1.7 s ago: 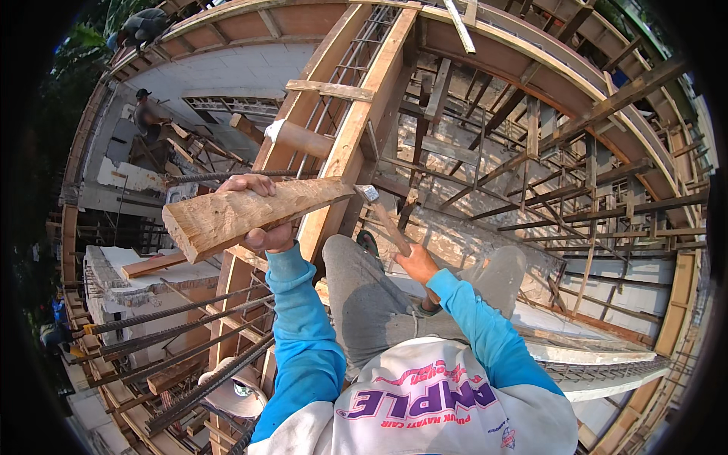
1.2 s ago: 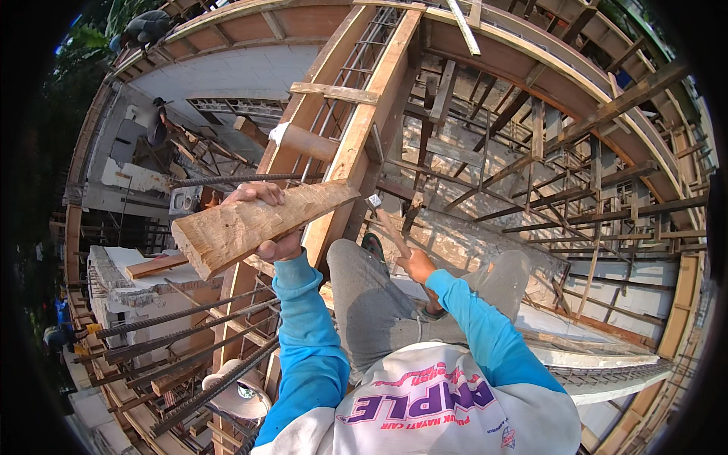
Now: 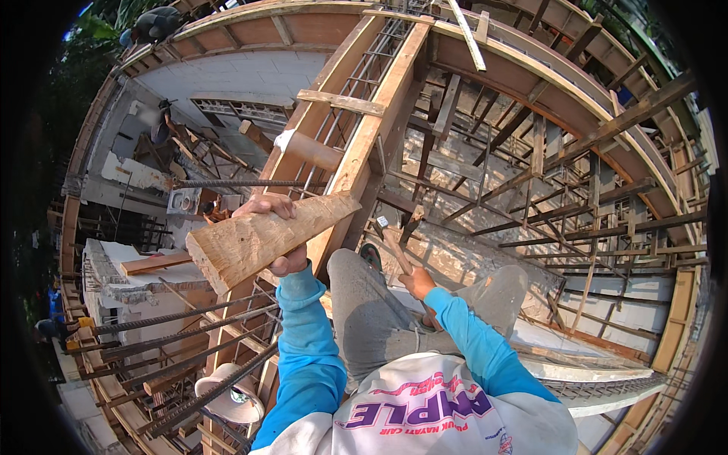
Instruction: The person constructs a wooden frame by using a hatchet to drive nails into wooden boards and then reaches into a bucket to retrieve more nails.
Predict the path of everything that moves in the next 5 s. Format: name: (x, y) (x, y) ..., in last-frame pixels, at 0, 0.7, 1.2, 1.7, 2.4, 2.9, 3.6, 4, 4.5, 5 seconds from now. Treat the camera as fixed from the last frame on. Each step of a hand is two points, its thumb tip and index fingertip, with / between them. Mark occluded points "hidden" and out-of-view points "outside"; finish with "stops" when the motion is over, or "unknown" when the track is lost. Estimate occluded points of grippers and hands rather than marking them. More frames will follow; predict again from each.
hatchet with wooden handle: (399, 254) (380, 212) (396, 227) (384, 210) (398, 229) (428, 235) (392, 254) (402, 236) (379, 233) (382, 229)
left hand: (285, 268)/(269, 204) (290, 264)/(269, 202) (295, 276)/(272, 207) (294, 278)/(271, 210) (297, 271)/(277, 201) (292, 273)/(272, 206) (290, 271)/(267, 202) (276, 276)/(256, 211) (267, 271)/(257, 204) (262, 264)/(255, 200)
right hand: (398, 275)/(404, 278) (374, 242)/(378, 243) (392, 260)/(398, 266) (380, 243)/(387, 252) (384, 243)/(386, 243) (392, 235)/(394, 240) (390, 266)/(398, 271) (399, 262)/(404, 259) (384, 260)/(388, 255) (382, 253)/(389, 254)

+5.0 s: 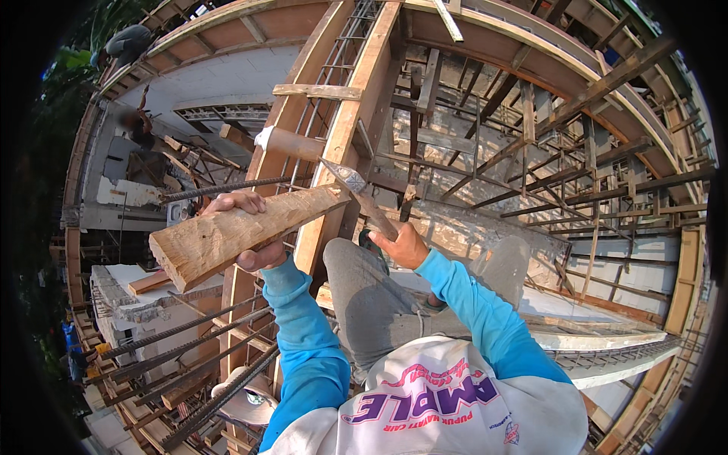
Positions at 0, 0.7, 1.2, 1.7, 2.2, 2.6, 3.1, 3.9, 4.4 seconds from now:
hatchet with wooden handle: (373, 212) (397, 203) (461, 239) (521, 248) (555, 238) (467, 271) (297, 314) (267, 278) (273, 276)
tapered wooden board: (245, 231) (238, 224) (249, 230) (375, 238) (427, 242) (373, 269) (311, 280) (295, 304) (295, 309)
left hand: (244, 265)/(233, 199) (226, 256)/(220, 197) (212, 259)/(210, 217) (268, 261)/(292, 235) (328, 285)/(351, 263) (316, 294)/(327, 266) (313, 299)/(319, 272) (313, 305)/(314, 283) (327, 298)/(325, 287)
right hand: (376, 236)/(383, 237) (397, 228)/(403, 221) (450, 261)/(451, 264) (522, 233)/(516, 222) (558, 231)/(550, 196) (444, 283)/(432, 201) (281, 341)/(292, 313) (280, 320)/(283, 307) (285, 319)/(296, 305)

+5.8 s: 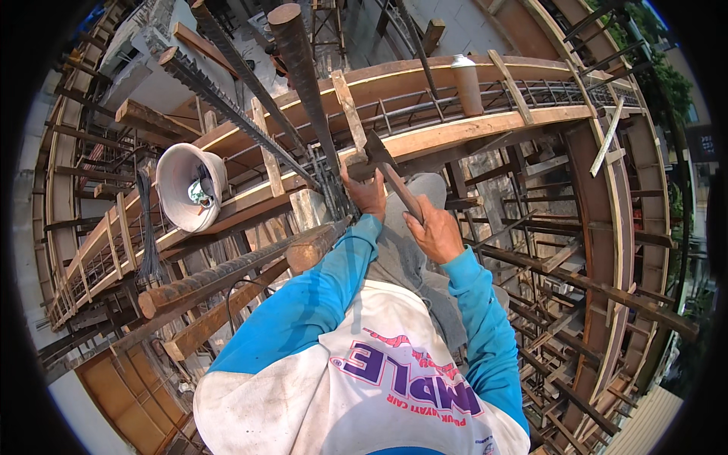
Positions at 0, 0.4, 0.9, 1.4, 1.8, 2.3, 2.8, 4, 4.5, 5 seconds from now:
hatchet with wooden handle: (398, 185) (389, 186) (389, 181) (396, 165) (401, 167) (433, 212) (427, 214) (395, 197) (441, 183) (447, 179)
left hand: (378, 168)/(348, 161) (380, 167)/(346, 167) (381, 175)/(352, 165) (400, 182)/(373, 172) (384, 174)/(370, 172) (402, 201)/(374, 177) (373, 192)/(335, 172) (385, 193)/(375, 169) (388, 189)/(377, 161) (388, 216)/(360, 189)
right hand: (410, 216)/(418, 205) (403, 220)/(409, 207) (400, 214)/(408, 204) (413, 210)/(412, 196) (413, 208)/(413, 205) (429, 216)/(431, 218) (428, 217)/(421, 215) (381, 186)/(381, 194) (440, 187)/(437, 187) (448, 240)/(465, 204)

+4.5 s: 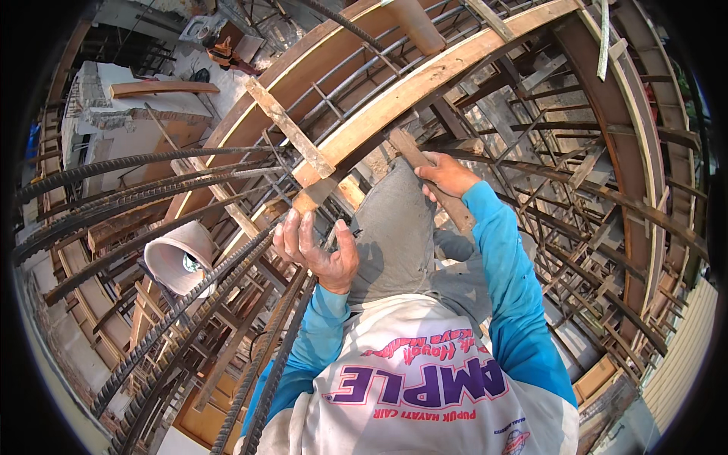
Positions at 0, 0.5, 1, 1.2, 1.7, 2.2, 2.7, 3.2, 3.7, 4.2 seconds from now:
hatchet with wooden handle: (419, 163) (403, 209) (358, 258) (368, 241) (374, 213) (359, 199) (404, 206) (401, 207) (363, 204) (359, 124)
tapered wooden board: (313, 197) (305, 211) (312, 191) (312, 200) (311, 205) (305, 212) (305, 212) (305, 211) (313, 219) (313, 219)
left hand: (343, 226)/(312, 212) (360, 247)/(317, 231) (356, 212)/(325, 198) (355, 214)/(315, 204) (365, 217)/(332, 204) (382, 231)/(354, 206) (351, 231)/(290, 230) (326, 232)/(273, 224) (336, 244)/(288, 243) (318, 234)/(280, 223)
right hand: (418, 171)/(416, 167) (427, 279)/(436, 235) (398, 321)/(396, 277) (393, 286)/(396, 259) (385, 270)/(385, 247) (393, 250)/(396, 233) (413, 255)/(418, 241) (405, 257)/(408, 246) (383, 250)/(392, 235) (370, 182)/(387, 174)

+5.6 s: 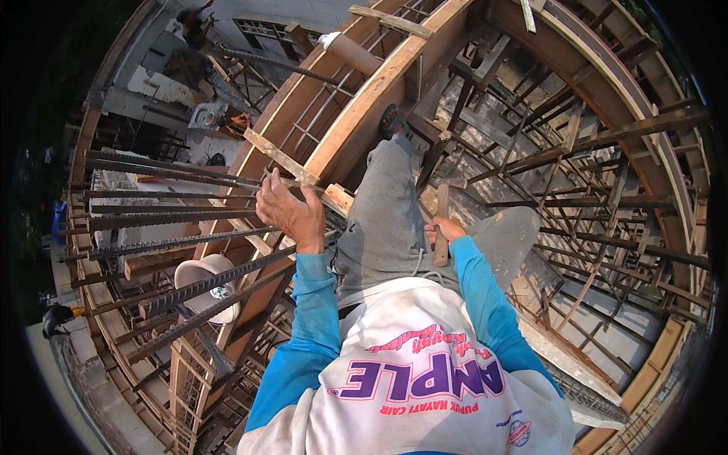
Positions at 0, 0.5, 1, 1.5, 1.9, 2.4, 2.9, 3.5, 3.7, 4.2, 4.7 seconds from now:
hatchet with wooden handle: (442, 213) (424, 234) (422, 229) (423, 228) (423, 229) (424, 228) (418, 230) (424, 228) (427, 224) (442, 245) (453, 269)
tapered wooden board: (298, 191) (314, 194) (306, 199) (307, 198) (308, 197) (310, 198) (305, 196) (311, 196) (274, 197) (294, 199) (294, 199)
left hand: (307, 184)/(278, 170) (305, 187)/(293, 174) (296, 193)/(290, 189) (295, 193)/(290, 189) (293, 191)/(288, 188) (292, 194)/(292, 190) (295, 209)/(284, 191) (293, 194)/(291, 189) (301, 189)/(297, 187) (372, 204)/(370, 200) (364, 207)/(361, 202)
right hand: (433, 217)/(432, 219) (417, 238)/(423, 244) (416, 239)/(424, 241) (416, 240)/(425, 242) (417, 238)/(427, 239) (418, 239)/(423, 244) (414, 240)/(421, 246) (419, 240)/(422, 244) (425, 241)/(423, 244) (435, 236)/(435, 239) (443, 254)/(441, 259)

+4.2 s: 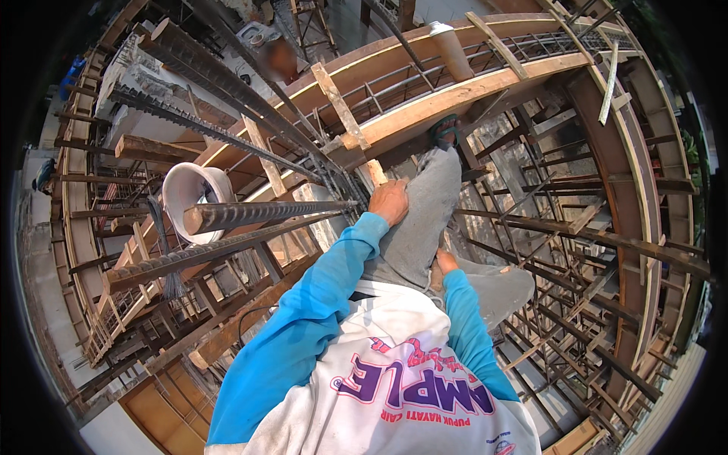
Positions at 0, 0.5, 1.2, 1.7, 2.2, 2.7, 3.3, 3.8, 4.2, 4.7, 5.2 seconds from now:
hatchet with wooden handle: (439, 259) (437, 285) (398, 219) (389, 221) (403, 210) (431, 204) (469, 198) (479, 170) (394, 156) (393, 158) (385, 144)
left hand: (406, 194)/(404, 190) (396, 194)/(396, 187) (399, 187)/(397, 185) (396, 188)/(396, 185) (398, 186)/(396, 184) (404, 185)/(399, 185) (400, 183)/(397, 183) (408, 192)/(404, 190) (402, 193)/(399, 190) (385, 190)/(385, 187) (385, 203)/(384, 198)
right hand: (437, 248)/(434, 251) (434, 267)/(429, 271) (439, 231)/(435, 235) (437, 236)/(433, 239) (437, 239)/(434, 242) (449, 233)/(446, 236) (468, 221)/(466, 219) (474, 224)/(484, 212) (412, 230)/(420, 201) (402, 227)/(413, 203) (399, 222)/(412, 207)

